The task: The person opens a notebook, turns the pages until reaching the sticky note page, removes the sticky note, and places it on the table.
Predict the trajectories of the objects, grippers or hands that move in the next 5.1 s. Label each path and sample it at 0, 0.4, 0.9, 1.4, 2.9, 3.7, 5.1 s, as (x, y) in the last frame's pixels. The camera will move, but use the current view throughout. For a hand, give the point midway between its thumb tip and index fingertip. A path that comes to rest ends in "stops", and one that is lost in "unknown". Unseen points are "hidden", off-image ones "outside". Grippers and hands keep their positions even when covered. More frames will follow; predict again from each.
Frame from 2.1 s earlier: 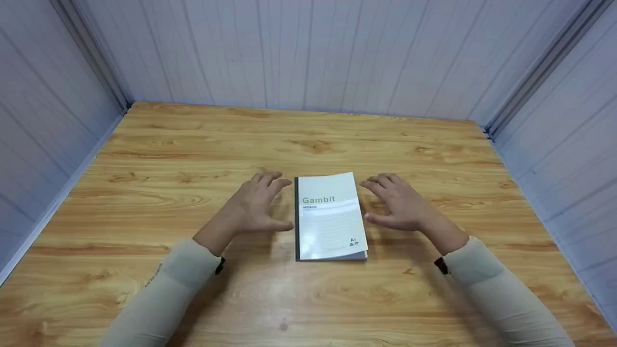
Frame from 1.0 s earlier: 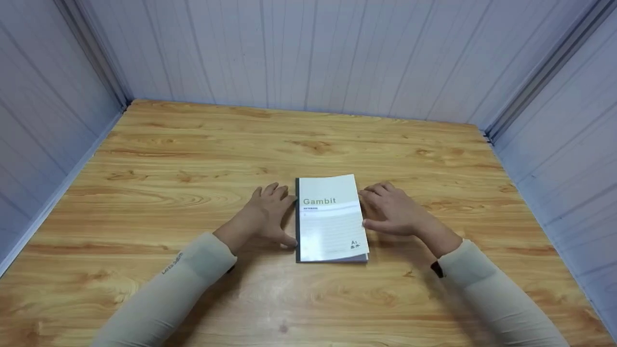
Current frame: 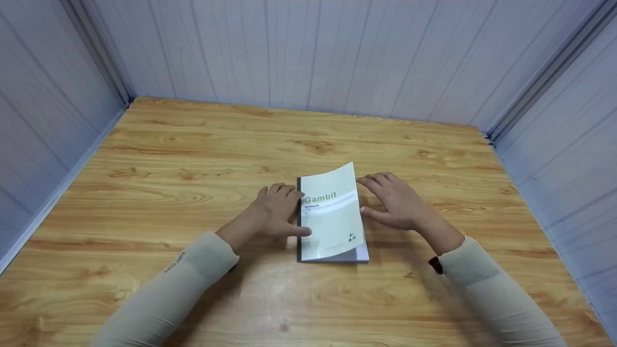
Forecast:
white Gambit notebook: (332, 217) (332, 214) (332, 218) (332, 218) (330, 215) (326, 216) (304, 214)
left hand: (305, 210) (329, 196) (323, 202) (296, 213) (323, 191) (312, 176) (256, 177)
right hand: (355, 192) (346, 183) (346, 183) (360, 197) (335, 177) (333, 177) (344, 189)

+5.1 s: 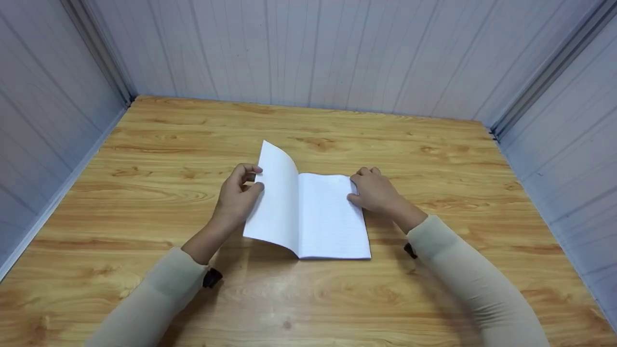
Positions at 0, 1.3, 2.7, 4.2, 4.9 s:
right hand: (346, 186) (348, 187) (316, 176) (347, 185) (345, 186)

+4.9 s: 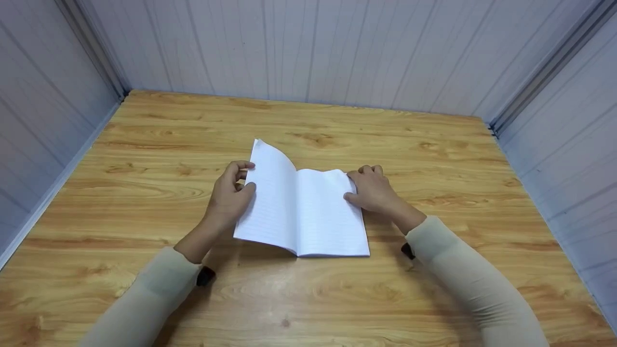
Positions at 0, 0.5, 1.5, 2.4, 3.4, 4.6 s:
right hand: (343, 182) (346, 182) (334, 183) (309, 204) (293, 209) (342, 187)

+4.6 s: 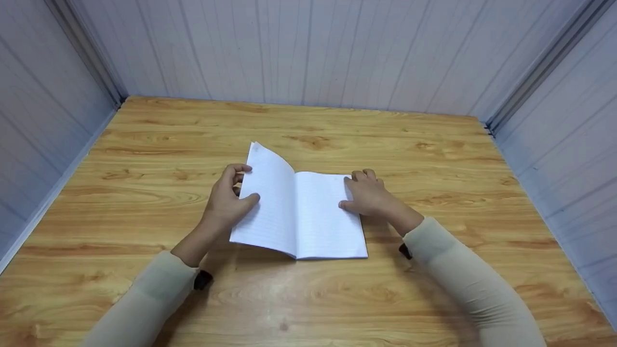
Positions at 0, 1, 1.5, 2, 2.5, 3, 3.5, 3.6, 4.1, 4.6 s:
right hand: (339, 189) (338, 190) (337, 189) (339, 178) (341, 175) (326, 185) (309, 204) (307, 204) (308, 207) (301, 212)

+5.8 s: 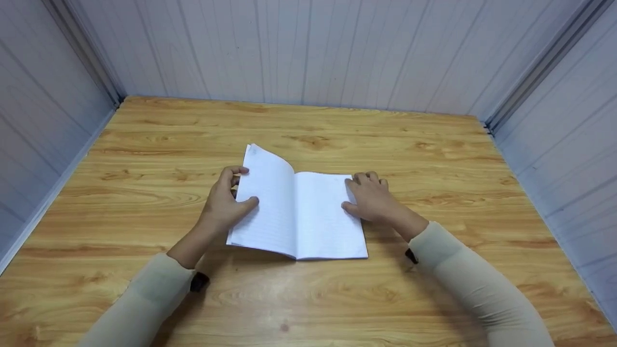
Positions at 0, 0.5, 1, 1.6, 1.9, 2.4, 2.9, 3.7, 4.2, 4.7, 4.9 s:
right hand: (341, 190) (340, 188) (339, 189) (339, 191) (339, 191) (340, 190) (344, 191) (328, 182) (325, 192) (318, 195) (315, 196)

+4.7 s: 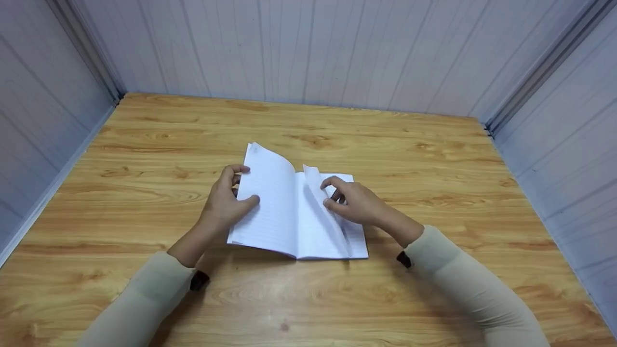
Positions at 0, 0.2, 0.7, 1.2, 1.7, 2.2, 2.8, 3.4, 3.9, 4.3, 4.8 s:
right hand: (319, 195) (316, 196) (315, 197) (305, 200) (306, 203) (302, 202) (290, 203) (309, 200) (338, 189) stops

